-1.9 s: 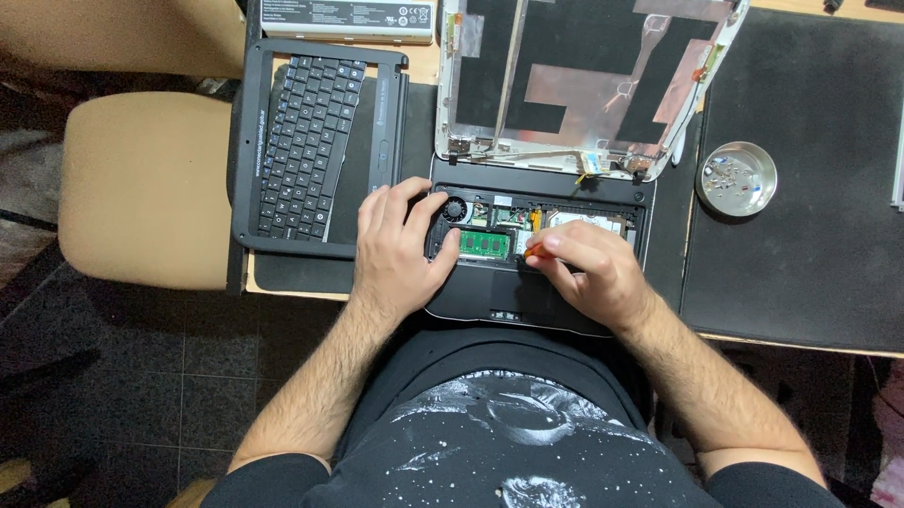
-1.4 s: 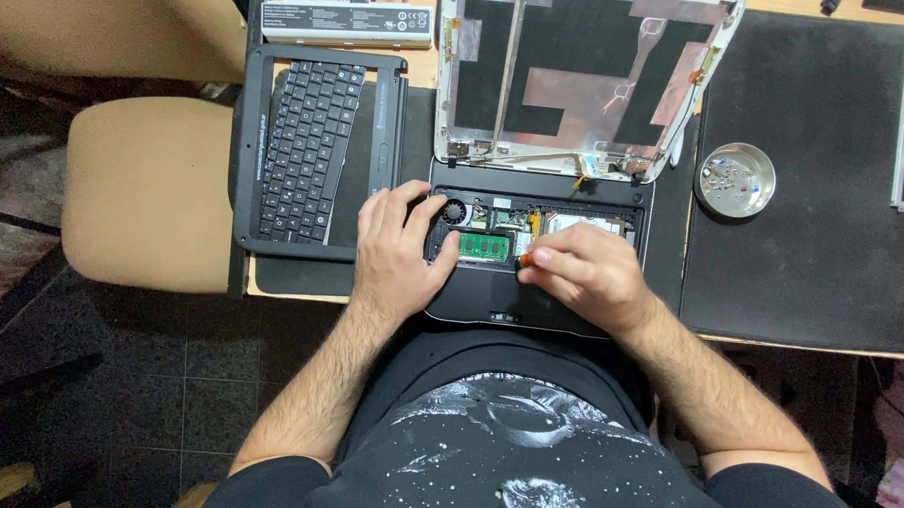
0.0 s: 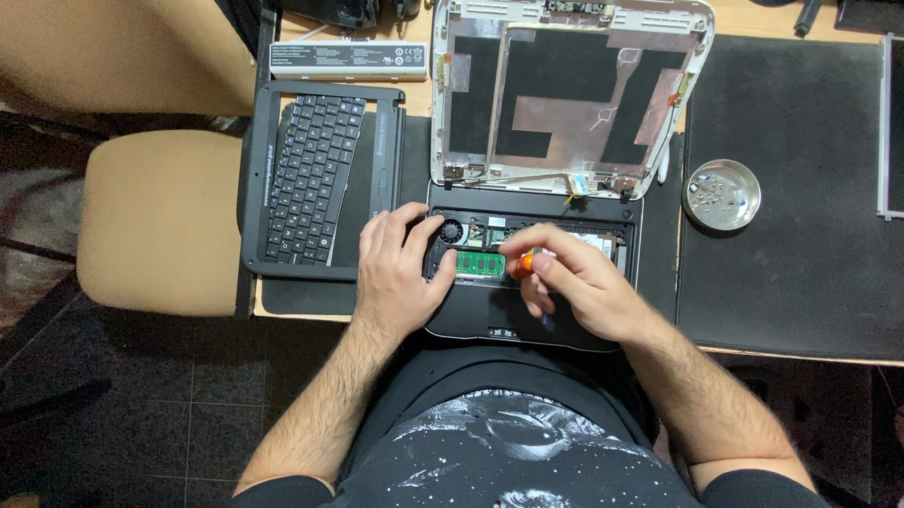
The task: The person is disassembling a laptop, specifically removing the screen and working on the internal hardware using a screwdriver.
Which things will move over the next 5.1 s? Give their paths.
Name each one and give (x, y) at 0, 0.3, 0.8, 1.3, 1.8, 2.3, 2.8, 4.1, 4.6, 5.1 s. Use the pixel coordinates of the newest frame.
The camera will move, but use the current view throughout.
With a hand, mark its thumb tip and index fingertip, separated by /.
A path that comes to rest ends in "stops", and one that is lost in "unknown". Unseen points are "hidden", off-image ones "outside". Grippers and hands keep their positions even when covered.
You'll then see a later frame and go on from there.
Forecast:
orange-handled screwdriver: (524, 264) (524, 260) (521, 271) (524, 270) (523, 269) (528, 275) (521, 262) (821, 204) (823, 199) (520, 234)
left hand: (450, 252)/(441, 220) (450, 251)/(441, 220) (450, 251)/(441, 220) (450, 251)/(441, 219) (450, 251)/(441, 219) (451, 251)/(442, 219) (450, 251)/(441, 219) (451, 250)/(439, 218) (415, 238)/(432, 224) (414, 254)/(431, 244)
right hand: (538, 256)/(508, 256) (535, 250)/(517, 257) (519, 277)/(514, 257) (522, 271)/(521, 264) (534, 263)/(508, 257) (509, 290)/(514, 268) (526, 263)/(495, 250) (785, 181)/(795, 190) (786, 179)/(803, 187) (499, 257)/(506, 203)

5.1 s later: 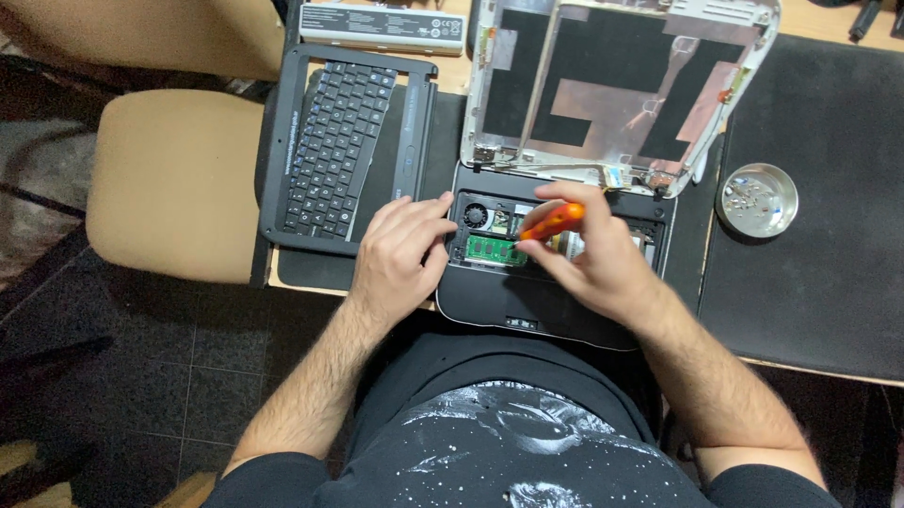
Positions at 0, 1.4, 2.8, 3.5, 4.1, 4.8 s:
orange-handled screwdriver: (551, 224) (465, 250) (472, 243) (477, 236) (468, 238) (466, 242)
left hand: (436, 236)/(455, 227) (453, 252)/(450, 256) (453, 250)/(447, 255) (449, 249)/(452, 250) (455, 248)/(450, 248) (421, 184)/(377, 137)
right hand: (526, 247)/(540, 192) (463, 253)/(445, 227) (456, 258)/(452, 235) (462, 249)/(462, 226) (474, 230)/(451, 226) (465, 245)/(462, 228)

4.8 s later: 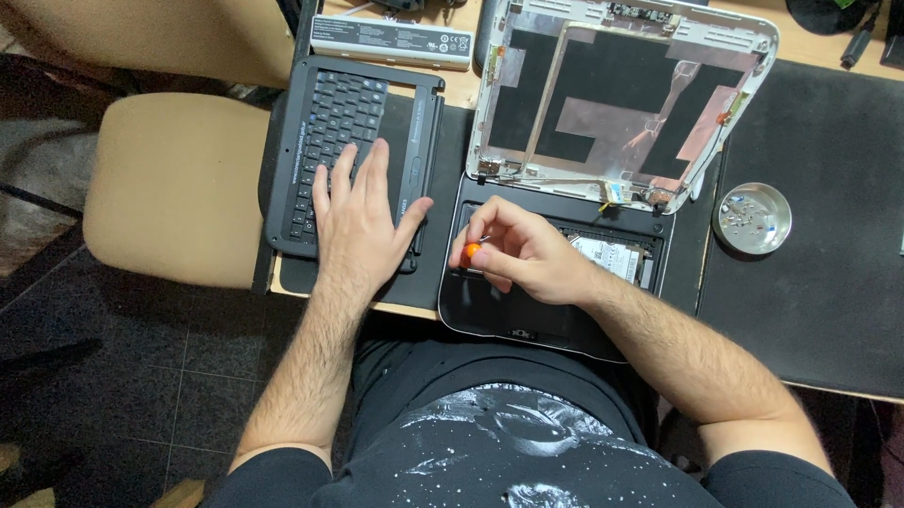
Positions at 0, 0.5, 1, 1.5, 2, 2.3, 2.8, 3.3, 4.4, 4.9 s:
orange-handled screwdriver: (470, 253) (468, 244) (469, 245) (473, 241) (475, 236) (480, 231) (680, 220) (868, 237) (591, 214) (591, 216)
left hand: (426, 194)/(383, 147) (431, 228)/(431, 216) (448, 255)/(450, 256) (446, 255)/(450, 253) (442, 254)/(450, 254) (442, 253)/(454, 253) (444, 253)/(459, 253) (443, 252)/(458, 248) (460, 244)/(473, 246) (462, 244)/(475, 246)
right hand: (469, 255)/(467, 239) (471, 243)/(455, 237) (470, 253)/(448, 223) (461, 258)/(442, 235) (459, 255)/(444, 230) (465, 248)/(451, 224) (667, 223)/(689, 205) (837, 220)/(844, 226) (576, 221)/(595, 187) (584, 215)/(587, 186)

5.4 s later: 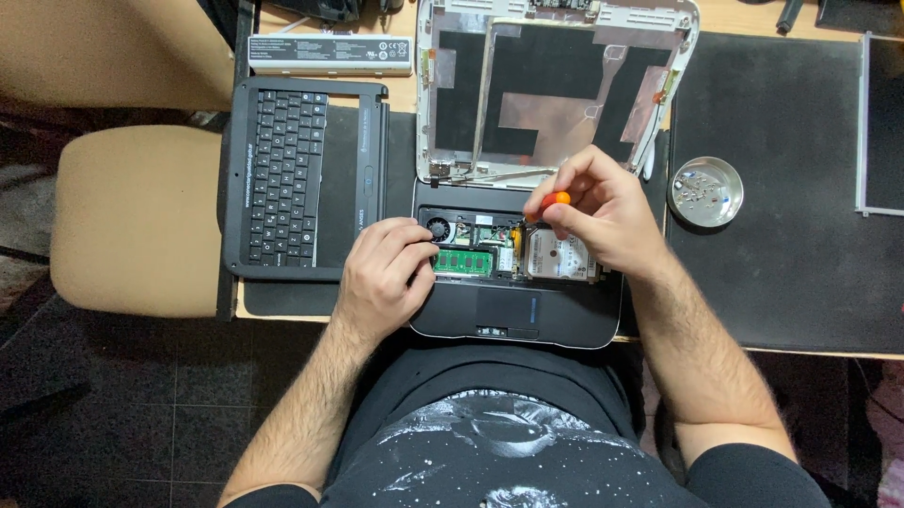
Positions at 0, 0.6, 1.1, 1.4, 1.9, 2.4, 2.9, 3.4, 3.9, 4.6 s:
right hand: (542, 211)/(553, 190) (562, 183)/(538, 185) (560, 189)/(542, 175) (563, 182)/(525, 184) (556, 203)/(547, 179) (555, 186)/(528, 186) (557, 183)/(530, 153) (556, 182)/(527, 156) (559, 182)/(534, 155) (551, 190)/(530, 168)

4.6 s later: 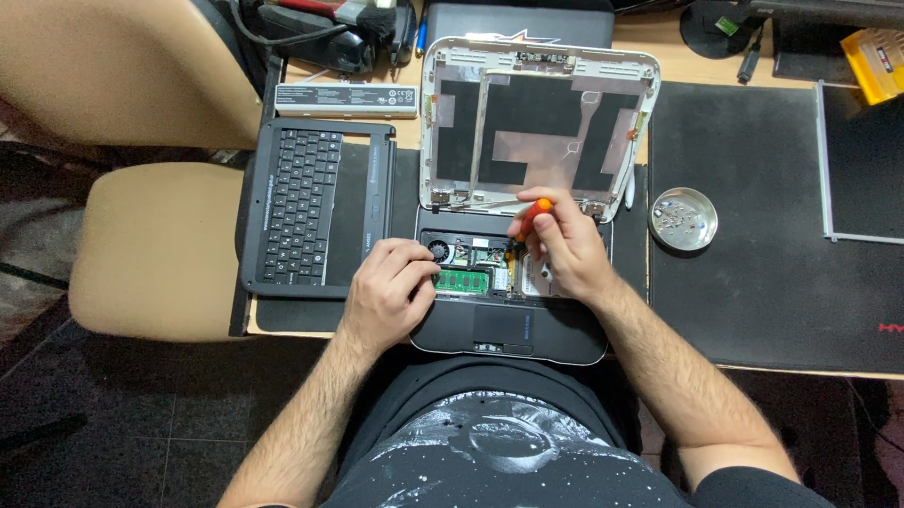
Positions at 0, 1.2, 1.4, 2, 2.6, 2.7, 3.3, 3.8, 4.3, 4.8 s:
orange-handled screwdriver: (534, 216) (547, 272) (545, 271) (549, 286) (546, 289) (540, 282) (542, 282) (536, 271) (534, 270) (647, 247)
left hand: (425, 270)/(436, 272) (495, 298)/(502, 289) stops
right hand: (539, 215)/(520, 197) (554, 276)/(539, 262) (550, 277)/(537, 263) (560, 297)/(529, 287) (540, 309)/(553, 280) (548, 294)/(540, 275) (547, 295)/(543, 258) (536, 278)/(528, 257) (538, 276)/(523, 255) (670, 255)/(656, 231)

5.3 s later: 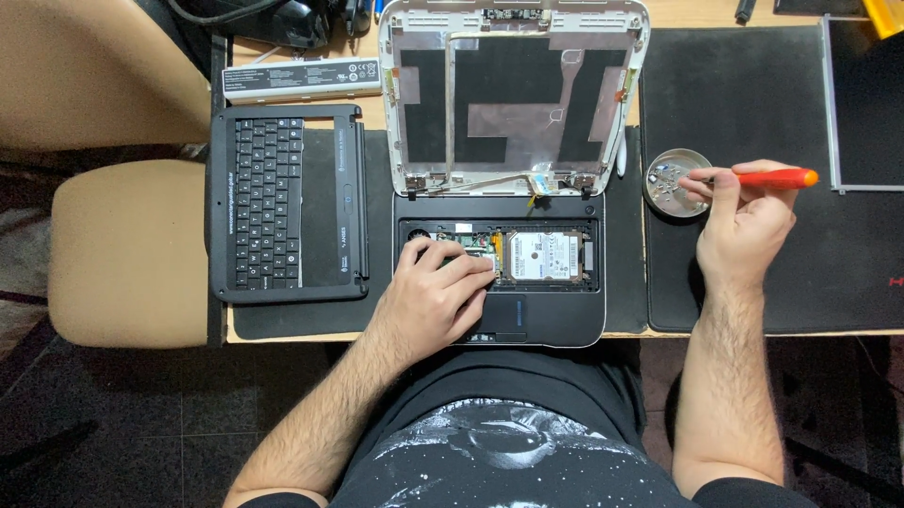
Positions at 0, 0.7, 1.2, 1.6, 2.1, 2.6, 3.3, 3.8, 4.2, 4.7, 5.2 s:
orange-handled screwdriver: (763, 178) (512, 272) (499, 267) (499, 265) (562, 242) (545, 262) (542, 265) (539, 261) stops
right hand: (732, 167)/(743, 171) (523, 262)/(500, 250) (512, 252)/(500, 251) (513, 251)/(499, 250) (539, 257)/(548, 233) (537, 266)/(524, 257) (525, 262)/(521, 257) stops

